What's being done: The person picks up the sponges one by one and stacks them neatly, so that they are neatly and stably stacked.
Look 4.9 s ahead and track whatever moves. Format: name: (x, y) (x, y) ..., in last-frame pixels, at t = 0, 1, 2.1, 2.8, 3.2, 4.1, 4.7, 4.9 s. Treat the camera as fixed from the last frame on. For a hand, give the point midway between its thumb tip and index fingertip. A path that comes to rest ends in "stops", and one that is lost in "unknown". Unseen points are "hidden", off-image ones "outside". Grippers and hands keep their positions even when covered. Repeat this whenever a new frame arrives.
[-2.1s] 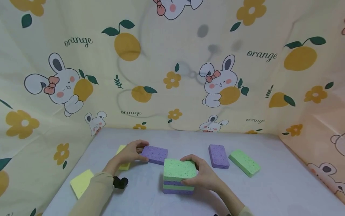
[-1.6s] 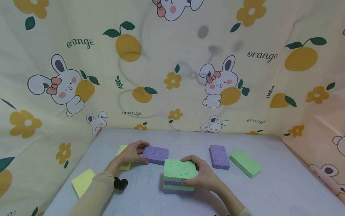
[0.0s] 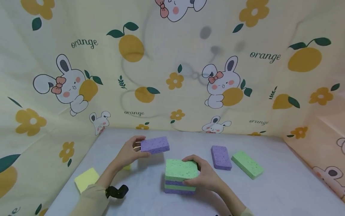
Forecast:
purple sponge: (155, 145) (183, 155) (182, 162) stops
left hand: (151, 146) (177, 154) (177, 158) (176, 160) (176, 164) stops
right hand: (187, 171) (188, 171) (188, 169) (189, 166) (188, 166) (189, 168) (193, 161) (203, 156)

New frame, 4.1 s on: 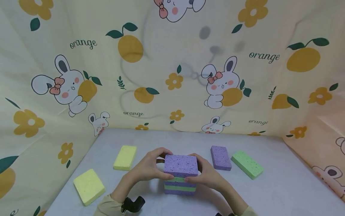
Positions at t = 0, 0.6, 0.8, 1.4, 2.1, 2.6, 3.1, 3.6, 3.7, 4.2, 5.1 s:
right hand: (188, 169) (193, 162) (203, 157) (250, 161) (257, 165) (256, 167) (257, 169) (259, 168) (260, 168) (260, 166) (254, 164)

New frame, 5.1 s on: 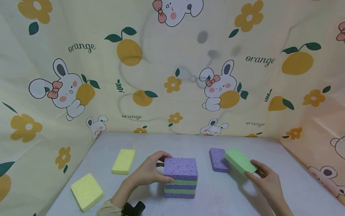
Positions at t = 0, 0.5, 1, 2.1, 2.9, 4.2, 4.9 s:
green sponge: (240, 163) (236, 161) (230, 162) (218, 162) (185, 160) (181, 163) (181, 163)
right hand: (252, 165) (248, 165) (242, 166) (232, 166) (201, 161) (194, 162) (192, 163)

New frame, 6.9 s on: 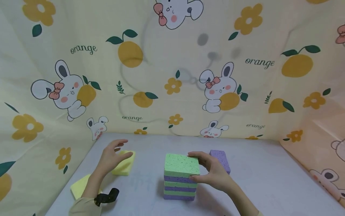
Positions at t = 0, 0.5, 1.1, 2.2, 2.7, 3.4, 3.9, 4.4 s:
yellow sponge: (124, 163) (124, 163) (126, 162) (129, 162) (131, 159) (143, 146) (162, 153) (180, 158)
left hand: (134, 147) (131, 154) (131, 157) (131, 159) (134, 155) (143, 146) (161, 154) (179, 155)

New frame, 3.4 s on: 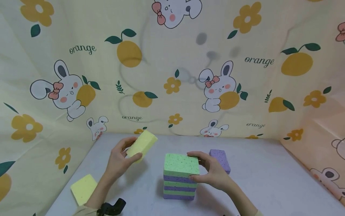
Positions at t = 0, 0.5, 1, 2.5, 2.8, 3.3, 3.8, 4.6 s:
yellow sponge: (142, 146) (161, 152) (179, 157) (182, 160) stops
left hand: (142, 146) (160, 153) (178, 154) (177, 157) (177, 159) stops

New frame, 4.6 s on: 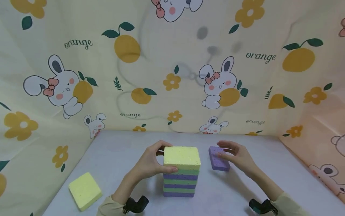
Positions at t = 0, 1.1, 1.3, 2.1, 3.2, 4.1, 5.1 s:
purple sponge: (219, 158) (216, 159) (216, 159) (216, 159) (215, 160) (214, 147) (189, 150)
right hand: (221, 149) (224, 154) (222, 155) (220, 157) (222, 158) (224, 147) (201, 148)

